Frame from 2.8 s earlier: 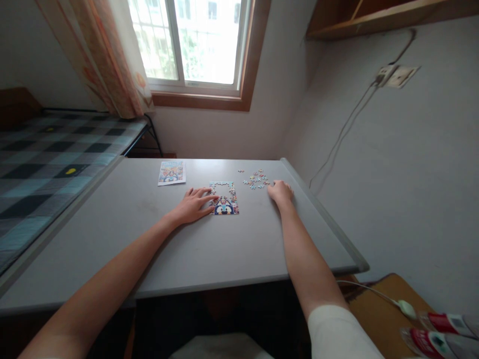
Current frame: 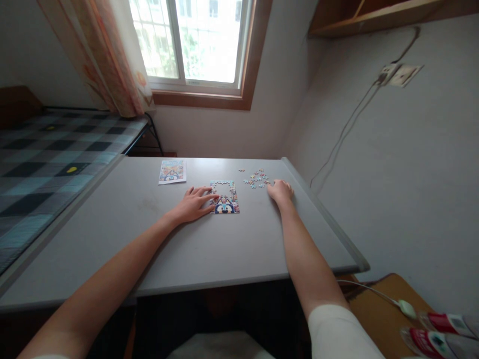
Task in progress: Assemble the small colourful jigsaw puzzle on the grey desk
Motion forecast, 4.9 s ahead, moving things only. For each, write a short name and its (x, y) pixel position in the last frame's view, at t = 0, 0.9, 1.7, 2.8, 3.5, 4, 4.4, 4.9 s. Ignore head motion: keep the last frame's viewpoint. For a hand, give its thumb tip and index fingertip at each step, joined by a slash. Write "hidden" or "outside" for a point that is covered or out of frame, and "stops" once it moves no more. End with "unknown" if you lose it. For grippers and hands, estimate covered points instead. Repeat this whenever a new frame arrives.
right hand: (270, 186)/(273, 184) (270, 186)/(273, 183) (273, 186)/(269, 177) (260, 183)/(260, 177) (252, 183)/(259, 174) (257, 179)/(259, 176) (256, 173)/(259, 174) (254, 171)/(256, 168)

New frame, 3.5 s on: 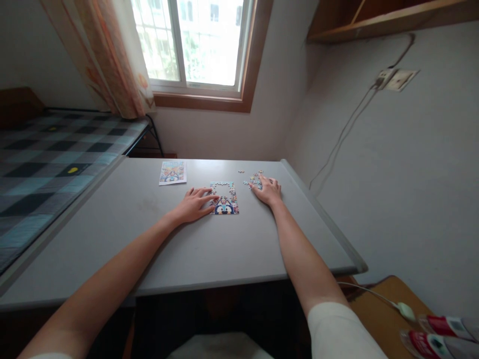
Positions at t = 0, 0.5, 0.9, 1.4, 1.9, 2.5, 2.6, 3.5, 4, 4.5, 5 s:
small colourful jigsaw piece: hidden hidden hidden (255, 171) (240, 174) (233, 189) (232, 189) (227, 195) stops
right hand: (251, 185)/(259, 175) (257, 180)/(259, 177) (256, 175)/(259, 175) (254, 172)/(256, 170) (240, 176)/(243, 174) (233, 190)/(235, 189) (232, 190)/(234, 190) (230, 197)/(229, 196) stops

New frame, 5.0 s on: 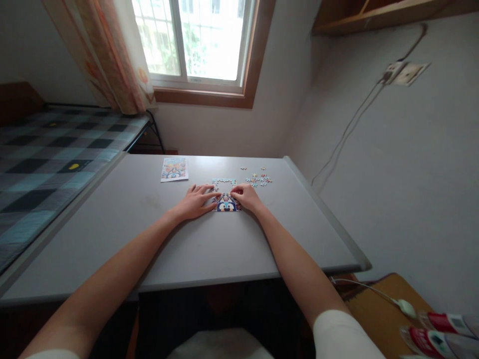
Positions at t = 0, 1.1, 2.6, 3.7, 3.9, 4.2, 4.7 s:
right hand: (232, 194)/(230, 194) (234, 192)/(232, 192) (241, 189)/(239, 190) stops

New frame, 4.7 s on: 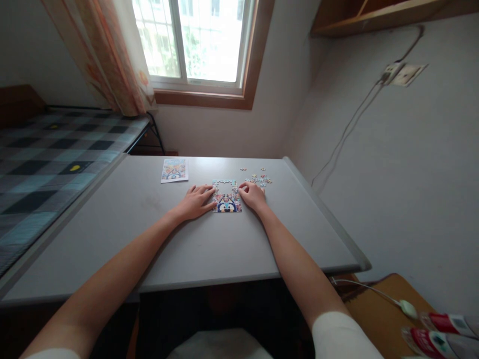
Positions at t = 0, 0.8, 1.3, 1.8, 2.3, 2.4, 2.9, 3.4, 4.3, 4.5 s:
right hand: (241, 190)/(239, 191) (266, 185)/(266, 180) (267, 187)/(268, 182) (267, 187)/(268, 183) (267, 187)/(268, 183) (267, 187)/(268, 183) (268, 187)/(268, 182) (259, 188)/(253, 182) (269, 186)/(269, 181) (270, 186)/(269, 182)

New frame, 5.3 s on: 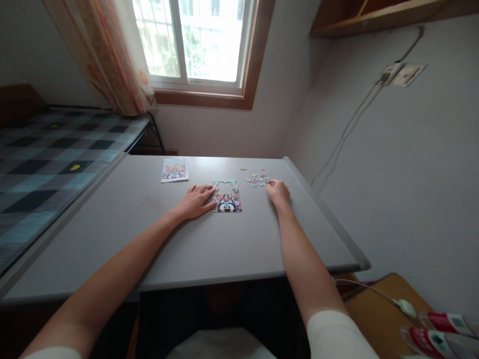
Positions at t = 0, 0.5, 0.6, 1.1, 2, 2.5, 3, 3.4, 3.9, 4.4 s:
small colourful jigsaw piece: hidden hidden hidden (270, 182) (270, 182) (270, 183) (269, 183) (263, 179) (242, 187) (231, 194)
right hand: (269, 186)/(268, 182) (269, 186)/(268, 182) (269, 186)/(268, 182) (271, 185)/(270, 181) (272, 185)/(270, 181) (270, 185)/(269, 182) (270, 185)/(271, 185) (260, 181)/(263, 181) (245, 186)/(245, 185) (232, 196)/(231, 196)

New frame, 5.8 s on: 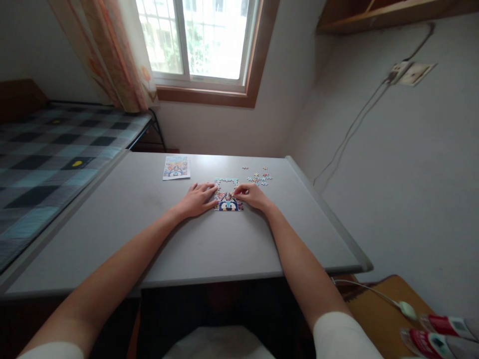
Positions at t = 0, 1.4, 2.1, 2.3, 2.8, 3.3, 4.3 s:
small colourful jigsaw piece: (233, 193) (223, 190) stops
right hand: (234, 196)/(234, 197) (226, 190)/(223, 191) stops

